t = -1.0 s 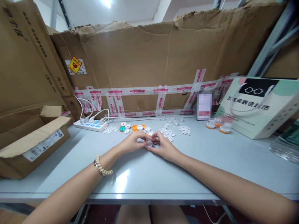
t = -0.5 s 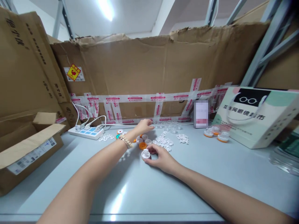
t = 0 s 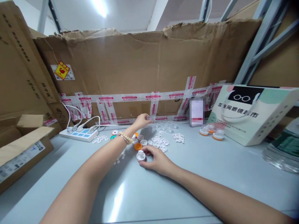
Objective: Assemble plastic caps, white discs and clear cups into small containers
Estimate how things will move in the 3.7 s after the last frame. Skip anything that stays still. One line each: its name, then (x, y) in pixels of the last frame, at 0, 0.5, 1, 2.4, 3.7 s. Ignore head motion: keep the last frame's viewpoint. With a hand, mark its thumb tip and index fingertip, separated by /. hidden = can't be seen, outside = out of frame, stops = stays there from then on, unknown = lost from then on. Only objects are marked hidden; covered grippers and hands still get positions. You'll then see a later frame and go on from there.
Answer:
orange cap with white insert: (141, 156) (142, 153) (139, 154) (138, 158) (138, 162)
clear plastic cup: (149, 118) (134, 140) (133, 142) (138, 150) (137, 154)
left hand: (153, 121)/(151, 119) (138, 145)/(137, 136) (138, 146)/(137, 135) (138, 150)/(143, 141) (140, 156)/(146, 152)
right hand: (141, 164)/(140, 153) (138, 160)/(141, 150) (138, 159)/(136, 150) (142, 157)/(136, 152) (142, 161)/(134, 155)

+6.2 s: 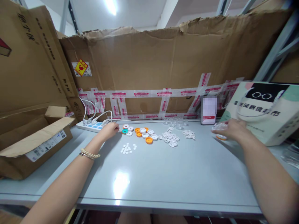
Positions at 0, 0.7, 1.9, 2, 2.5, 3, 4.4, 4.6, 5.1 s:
teal plastic cap: (125, 131) (125, 131) (155, 149) (154, 151) (151, 148) stops
left hand: (117, 129)/(119, 131) (156, 153)/(155, 153) (156, 155)/(158, 144) (156, 156)/(157, 146) (151, 151)/(153, 143) (111, 142)/(112, 143) (150, 141)/(152, 143) stops

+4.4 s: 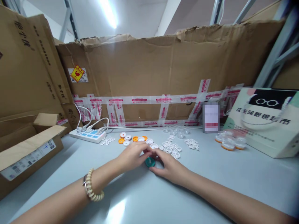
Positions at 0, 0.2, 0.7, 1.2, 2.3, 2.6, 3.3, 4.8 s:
left hand: (149, 154)/(151, 156) (148, 157)/(151, 159) (149, 156)/(152, 157) (150, 159)/(152, 162) (147, 161)/(153, 163) (144, 165)/(152, 162) (143, 166)/(153, 161) (127, 147)/(130, 149)

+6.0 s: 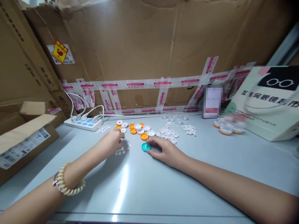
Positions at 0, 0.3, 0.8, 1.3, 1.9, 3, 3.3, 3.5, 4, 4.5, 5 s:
small white gear: (135, 143) (141, 143) (144, 147) stops
small white gear: hidden hidden hidden hidden (125, 150) (149, 146) (151, 140) (152, 143) (148, 147) stops
left hand: (118, 141)/(123, 141) (138, 144)/(141, 148) (142, 147)/(143, 150) (137, 138)/(141, 141) (122, 150)/(124, 149) (147, 146)/(146, 147) (149, 140)/(150, 143) (140, 149)/(144, 150) (139, 152)/(145, 153) stops
right hand: (150, 151)/(146, 146) (149, 151)/(145, 146) (149, 152)/(145, 145) (149, 151)/(146, 145) (148, 151)/(146, 145) (150, 149)/(148, 146) (154, 141)/(151, 141) (154, 144)/(151, 146) (152, 147)/(148, 149) stops

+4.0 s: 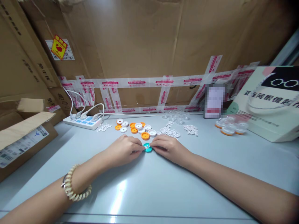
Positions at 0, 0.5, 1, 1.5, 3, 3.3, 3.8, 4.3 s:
white plastic disc: (139, 126) (139, 126) (139, 126) (139, 126) (138, 124) (142, 120) (142, 137) (144, 143)
left hand: (140, 151)/(145, 153) (141, 151)/(148, 153) (140, 151)/(147, 153) (141, 151)/(147, 152) (140, 127)/(141, 122) (143, 119)/(143, 118) (144, 133)/(144, 135) (148, 140)/(147, 144)
right hand: (153, 147)/(149, 148) (152, 147)/(149, 149) (153, 148)/(149, 150) (154, 147)/(149, 150) (154, 147)/(150, 142) (155, 145)/(152, 141) (153, 155)/(151, 142) (150, 152)/(146, 144)

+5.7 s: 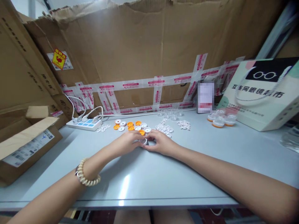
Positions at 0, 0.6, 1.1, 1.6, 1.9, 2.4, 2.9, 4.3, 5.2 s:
white plastic disc: (144, 141) (143, 141) (144, 142) (143, 134) (145, 132) (146, 135) stops
left hand: (143, 144)/(147, 144) (144, 145)/(144, 143) (145, 146)/(144, 143) (144, 140)/(145, 133) (146, 137)/(147, 130) (145, 140)/(147, 132) (146, 140)/(147, 133) (147, 138)/(146, 135) (148, 139)/(149, 133)
right hand: (144, 147)/(144, 142) (147, 148)/(144, 143) (147, 147)/(144, 142) (149, 132)/(145, 132) (151, 132)/(147, 131) (149, 135)/(148, 134) stops

